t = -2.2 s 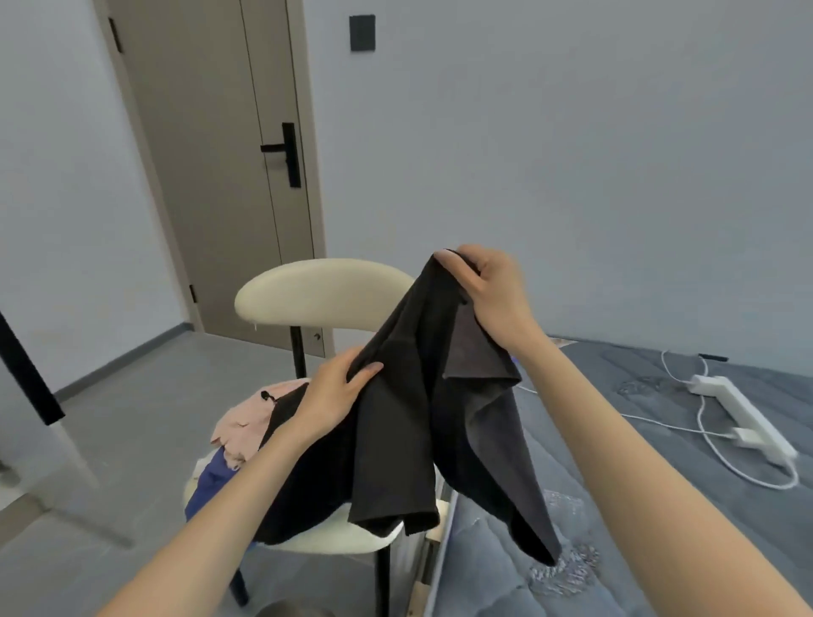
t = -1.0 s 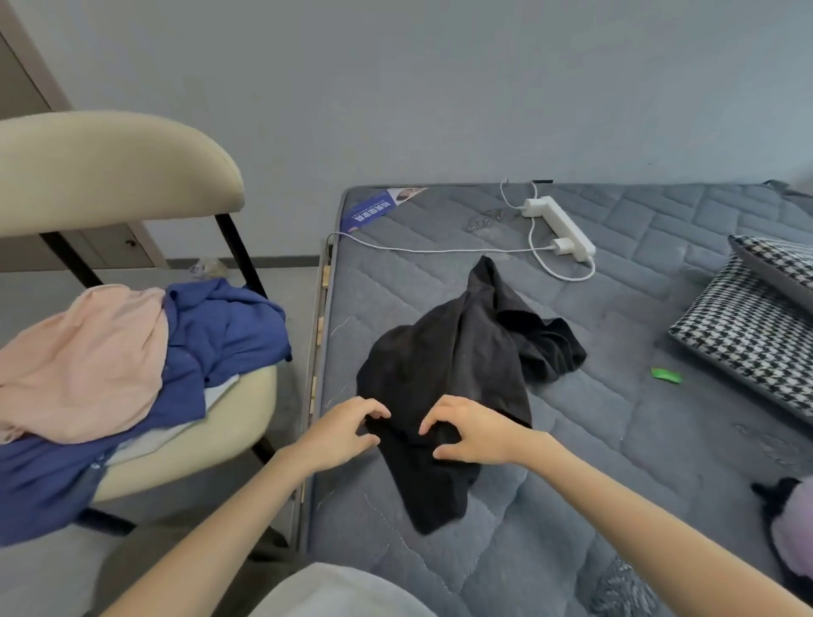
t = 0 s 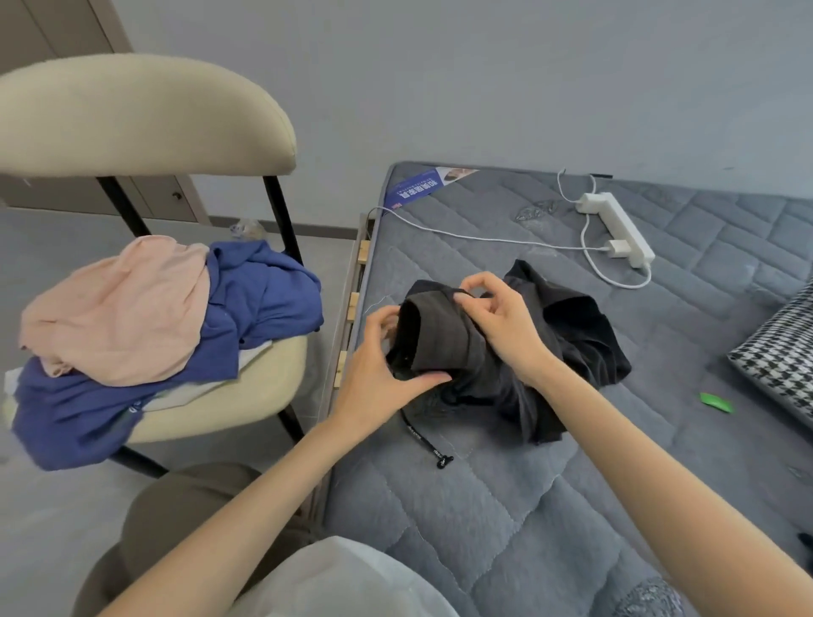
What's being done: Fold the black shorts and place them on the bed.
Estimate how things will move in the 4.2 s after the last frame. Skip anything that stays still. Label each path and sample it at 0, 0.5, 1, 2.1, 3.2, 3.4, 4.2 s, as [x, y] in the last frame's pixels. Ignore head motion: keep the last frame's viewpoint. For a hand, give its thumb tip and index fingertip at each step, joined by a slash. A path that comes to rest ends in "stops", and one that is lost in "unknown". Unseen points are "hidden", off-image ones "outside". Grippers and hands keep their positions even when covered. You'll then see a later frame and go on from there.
black shorts with yellow print: [508, 369] [487, 354] [490, 319] [165, 213] [202, 384] [199, 389] [266, 331]
left hand: [448, 374]/[406, 309] [426, 287]/[413, 262] [407, 262]/[397, 232] outside [73, 215]/[110, 212] [82, 215]/[116, 216] [107, 275]/[98, 294]
right hand: [457, 297]/[458, 300] [455, 278]/[446, 271] [464, 167]/[457, 165] outside [269, 322]/[231, 269] [249, 307]/[248, 294] [304, 130]/[302, 96]

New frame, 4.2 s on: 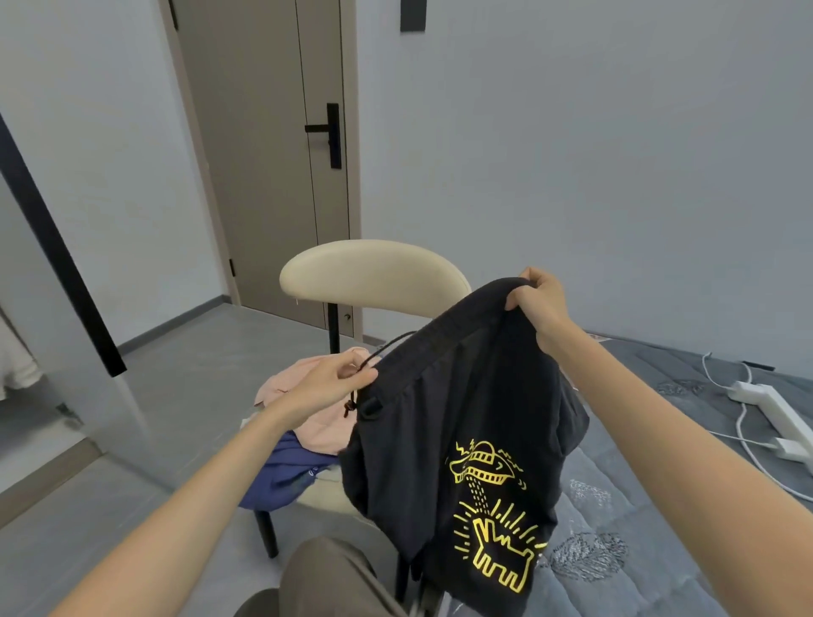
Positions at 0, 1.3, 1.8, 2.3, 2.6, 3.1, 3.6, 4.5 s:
black shorts with yellow print: [460, 433] [470, 444] [406, 442] [340, 344] [285, 362] [311, 380] [267, 379] [241, 399]
left hand: [377, 372]/[369, 382] [398, 417]/[364, 425] [296, 325]/[263, 323] [119, 187]/[103, 193] outside [138, 306]/[86, 292] [39, 232]/[14, 234] [199, 217]/[198, 212]
right hand: [511, 309]/[520, 294] [502, 314]/[508, 304] [479, 341]/[508, 335] [463, 167]/[481, 195] [419, 193]/[430, 158] [440, 184]/[438, 199] [366, 208]/[384, 221] [208, 198]/[227, 194]

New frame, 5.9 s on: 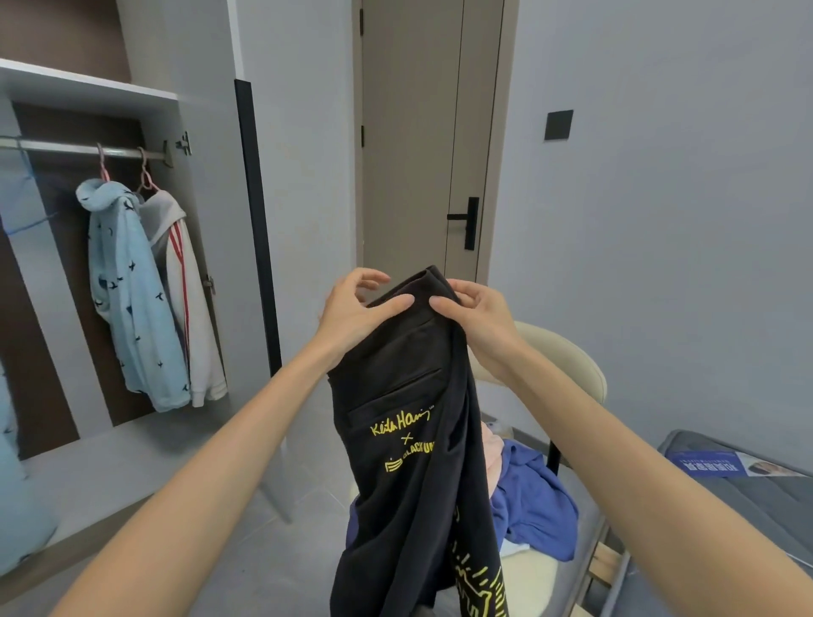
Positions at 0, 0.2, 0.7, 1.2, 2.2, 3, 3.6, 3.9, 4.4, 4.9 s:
black shorts with yellow print: [409, 445] [421, 422] [404, 418] [529, 410] [686, 542] outside outside outside outside outside
left hand: [415, 291]/[391, 279] [384, 303]/[327, 291] [400, 284]/[387, 277] [516, 277]/[504, 274] outside/[790, 438] outside outside outside outside outside
right hand: [429, 297]/[431, 285] [443, 261]/[438, 253] [491, 266]/[494, 272] [622, 249]/[621, 249] outside outside outside outside outside outside

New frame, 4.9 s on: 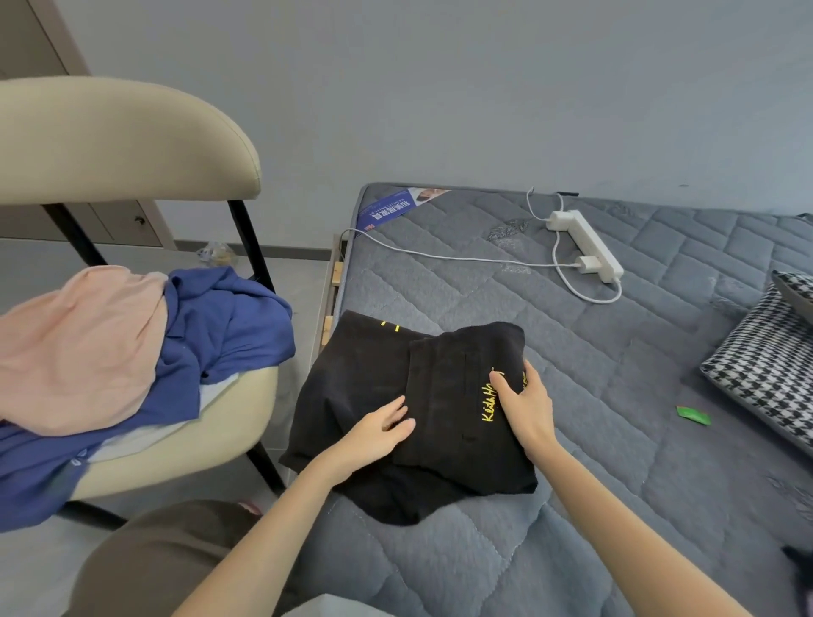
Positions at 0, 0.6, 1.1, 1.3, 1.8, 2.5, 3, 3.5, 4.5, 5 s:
black shorts with yellow print: [419, 407] [342, 393] [337, 396] [342, 392] [431, 399] [425, 386] stops
left hand: [414, 419]/[405, 394] [306, 375]/[310, 376] [305, 398]/[300, 414] [310, 398]/[303, 389] [397, 426]/[376, 407] [407, 403]/[397, 370] [418, 352]/[408, 323] [412, 340]/[392, 314] [376, 399]/[376, 370] [180, 372]/[166, 341]
right hand: [491, 368]/[518, 354] [357, 381]/[354, 348] [368, 378]/[404, 355] [377, 370]/[410, 353] [482, 376]/[496, 364] [439, 387]/[438, 357] [441, 353]/[441, 325] [443, 347]/[452, 324] [447, 390]/[444, 369] [298, 354]/[287, 329]

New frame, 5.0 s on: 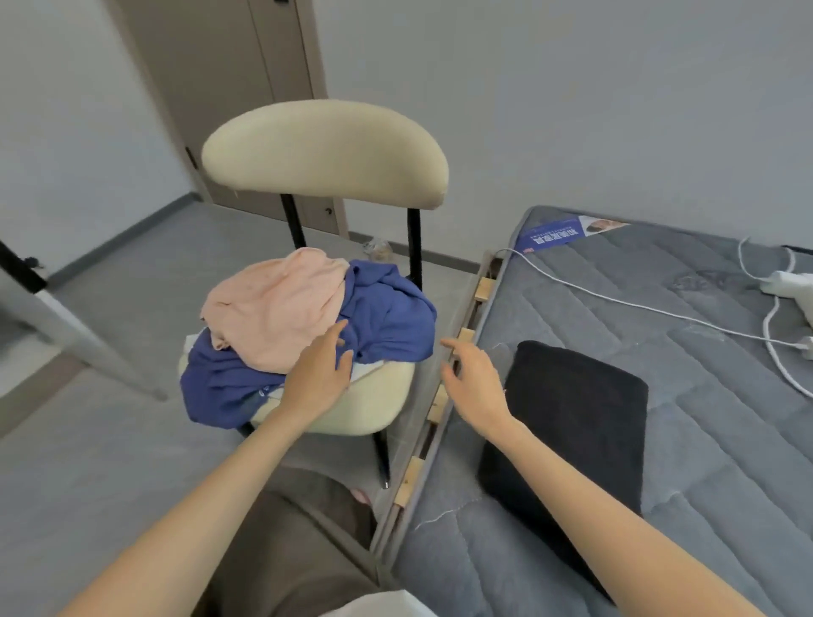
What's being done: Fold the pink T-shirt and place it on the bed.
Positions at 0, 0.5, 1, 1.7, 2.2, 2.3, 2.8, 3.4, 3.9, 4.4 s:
pink T-shirt with dog print: [277, 308] [277, 308] [274, 300] [266, 314] [232, 307] [231, 312] [158, 323] [207, 345] [115, 364] [131, 377]
left hand: [349, 349]/[345, 320] [215, 362]/[212, 327] [226, 331]/[217, 292] [199, 257]/[192, 228] [82, 238]/[81, 232] [42, 217]/[41, 215] outside outside outside outside
right hand: [444, 362]/[439, 335] [297, 377]/[285, 351] [273, 296]/[273, 303] [218, 205]/[209, 213] [138, 199]/[135, 211] [137, 212]/[141, 237] [203, 297]/[236, 314] outside [148, 320]/[148, 321] [100, 217]/[78, 222]

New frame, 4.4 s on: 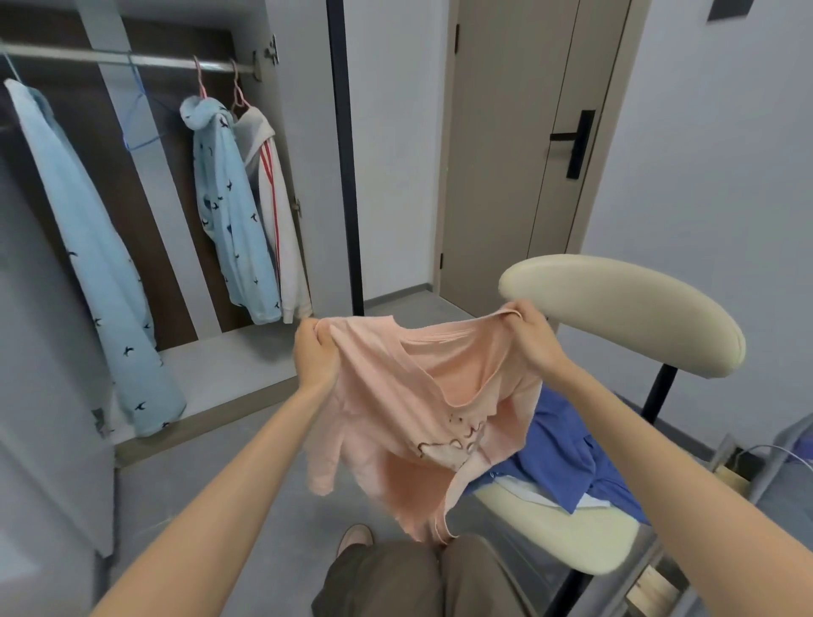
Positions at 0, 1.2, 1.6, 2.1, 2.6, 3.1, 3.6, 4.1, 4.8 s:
pink T-shirt with dog print: [419, 413] [378, 426] [347, 412] [280, 415] [279, 423] [419, 289] [771, 302] outside outside
left hand: [316, 325]/[327, 329] [285, 334]/[275, 329] [196, 248]/[204, 269] [133, 250]/[149, 268] [143, 242]/[158, 265] outside/[271, 14] outside outside outside
right hand: [508, 318]/[496, 317] [449, 347]/[456, 338] [397, 275]/[436, 282] [351, 244]/[379, 262] [388, 225]/[392, 254] outside unknown

